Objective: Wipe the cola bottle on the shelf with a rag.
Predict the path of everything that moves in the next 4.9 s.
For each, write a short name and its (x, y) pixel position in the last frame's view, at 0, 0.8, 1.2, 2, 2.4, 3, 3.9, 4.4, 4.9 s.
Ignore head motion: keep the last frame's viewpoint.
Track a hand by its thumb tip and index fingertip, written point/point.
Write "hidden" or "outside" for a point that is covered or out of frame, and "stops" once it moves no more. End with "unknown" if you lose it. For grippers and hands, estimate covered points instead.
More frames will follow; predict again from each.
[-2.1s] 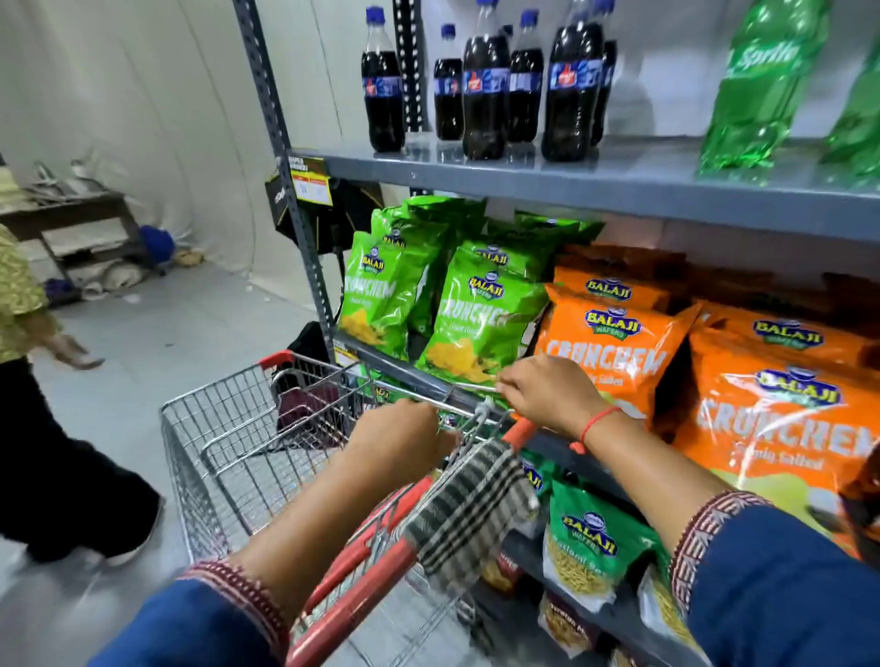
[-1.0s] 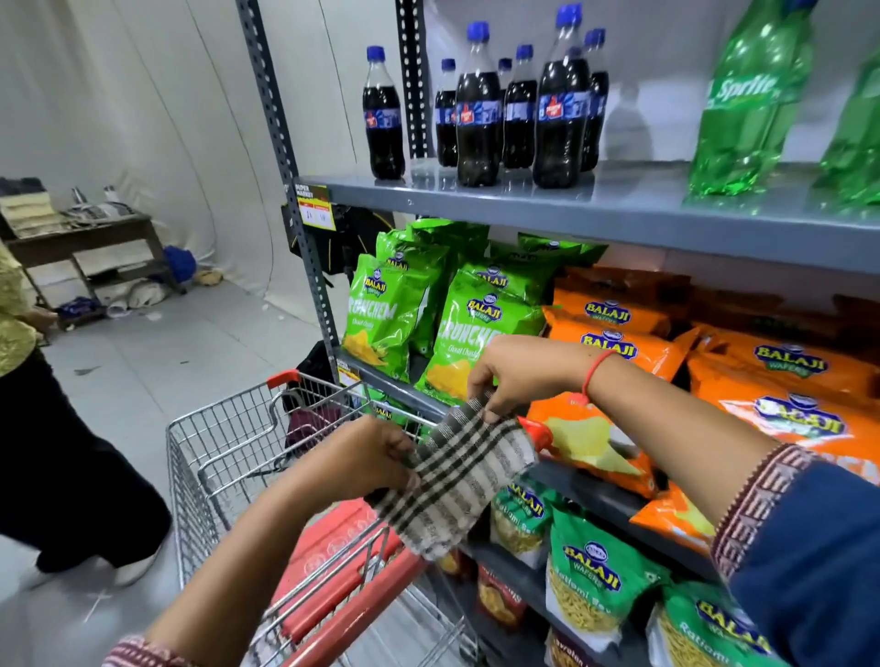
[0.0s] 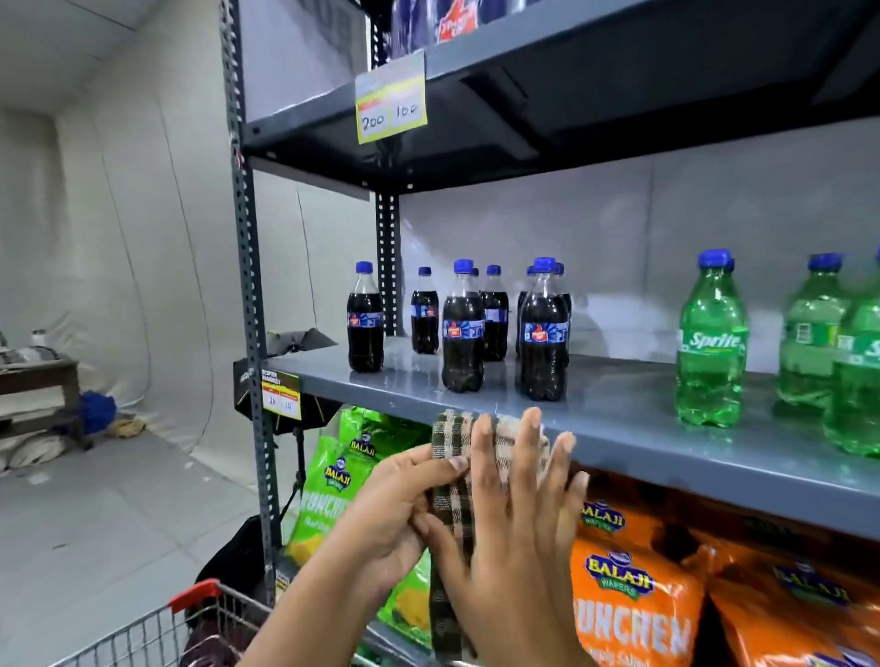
checkered rag: (461, 502) (445, 339) (475, 350) (470, 350) (470, 340) (459, 341) (466, 326) (458, 335) (476, 332)
left hand: (470, 475)/(482, 471) (457, 226)/(463, 243) (480, 256)/(489, 266) stops
right hand: (418, 503)/(477, 418) (441, 345)/(450, 276) (435, 342)/(441, 285) (443, 341)/(439, 335) (433, 357)/(429, 310) (442, 355)/(418, 330) (447, 349)/(424, 318) (446, 357)/(422, 329) (431, 355)/(443, 286)

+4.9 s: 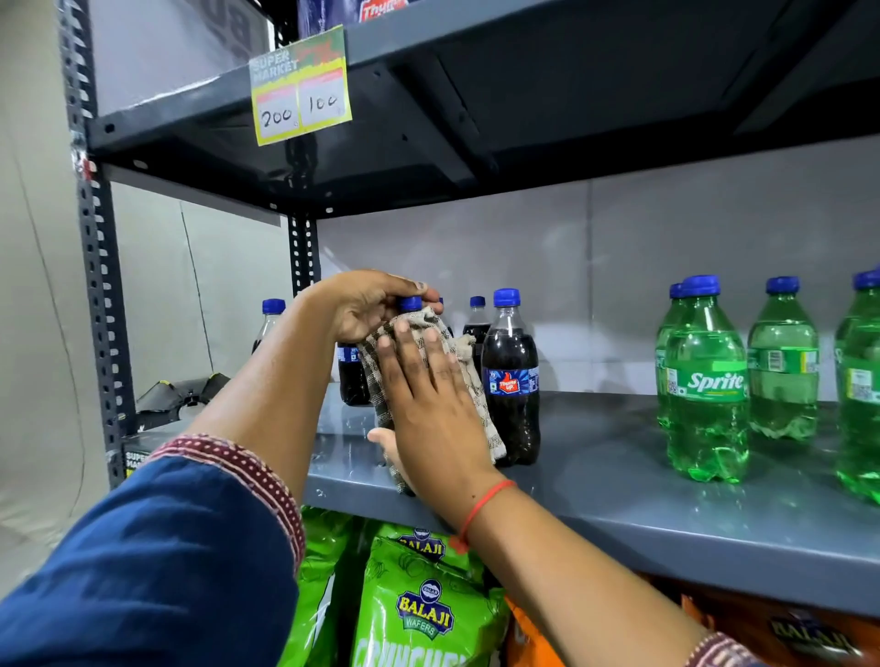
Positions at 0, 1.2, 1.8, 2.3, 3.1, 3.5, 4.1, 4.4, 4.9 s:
checkered rag: (433, 392) (565, 419) (555, 404) (537, 410) (550, 415) (536, 417) (525, 420) (546, 448) (581, 486)
left hand: (424, 292)/(441, 303) (525, 247)/(525, 261) (527, 284)/(533, 294) stops
right hand: (370, 421)/(382, 330) (526, 421)/(500, 347) (484, 407)/(482, 337) (516, 388)/(477, 333) (508, 398)/(463, 358) (500, 379)/(468, 341) (493, 399)/(468, 342) (494, 456)/(464, 407) (520, 493)/(492, 437)

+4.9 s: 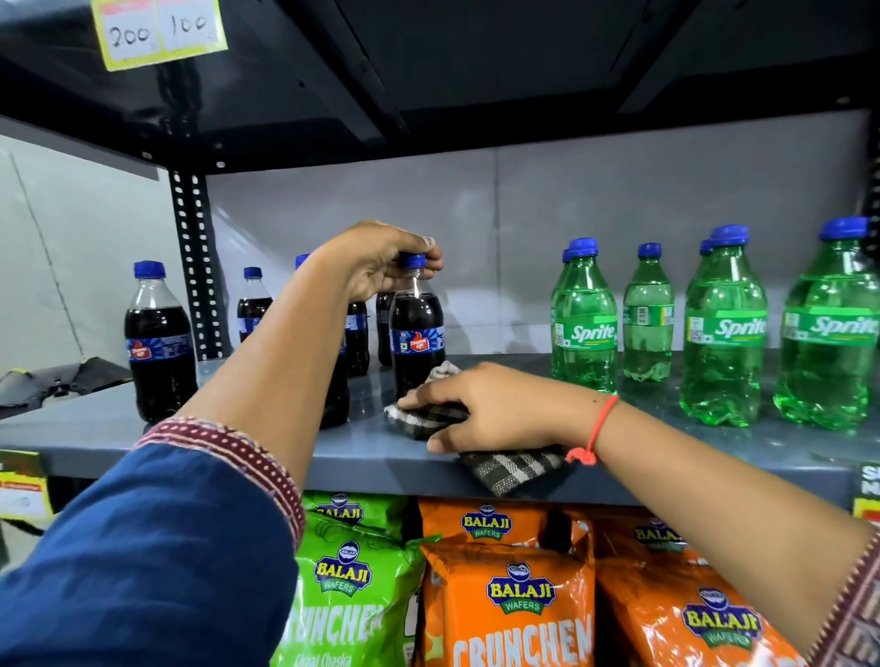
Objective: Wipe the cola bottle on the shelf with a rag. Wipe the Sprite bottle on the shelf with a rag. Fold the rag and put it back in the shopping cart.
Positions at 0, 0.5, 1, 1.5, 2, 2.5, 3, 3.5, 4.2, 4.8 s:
checkered rag: (481, 433) (553, 463) (642, 334) (638, 347) (628, 368) (656, 430) (702, 471) (775, 585) outside outside
left hand: (432, 247)/(439, 257) (477, 172)/(475, 215) (599, 231)/(607, 240) (598, 234)/(608, 243) (598, 235)/(605, 244) (603, 233)/(610, 242) (607, 212)/(599, 230) (625, 471)/(627, 443) (594, 647)/(604, 635) outside
right hand: (426, 445)/(399, 396) (541, 436)/(448, 427) (591, 359)/(554, 314) (594, 363)/(550, 335) (585, 363)/(562, 316) (592, 431)/(562, 392) (630, 440)/(574, 411) (678, 481)/(664, 422) outside/(637, 663) outside

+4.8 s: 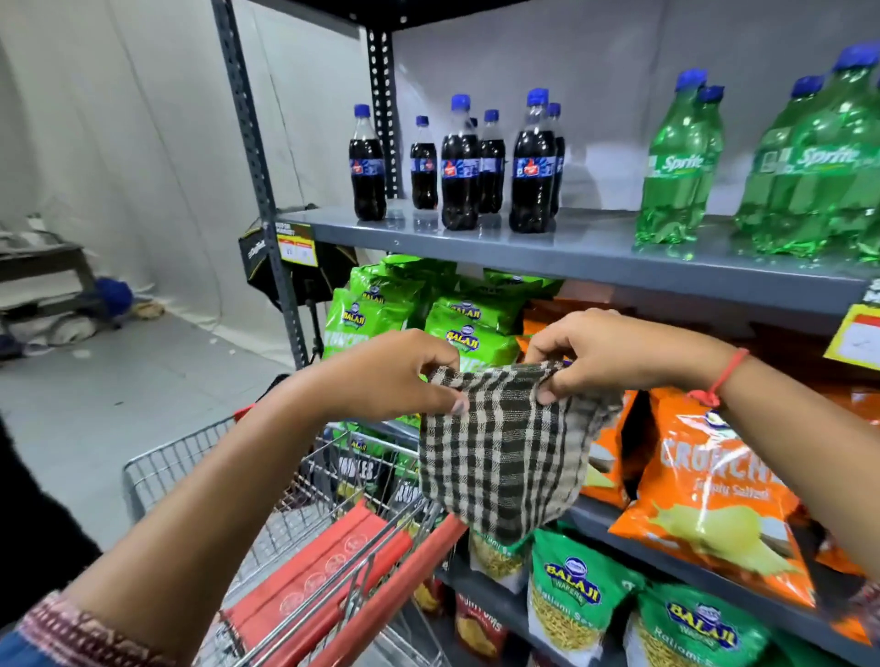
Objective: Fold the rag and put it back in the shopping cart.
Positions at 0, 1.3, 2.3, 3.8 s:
checkered rag: (506, 447) (509, 461) (429, 480) (436, 571)
left hand: (468, 409)/(422, 396) (473, 430)/(461, 429) (471, 392)/(449, 350) (402, 578)/(371, 559)
right hand: (533, 405)/(530, 393) (557, 369)/(535, 387) (488, 456)/(457, 447) (460, 550)/(437, 518)

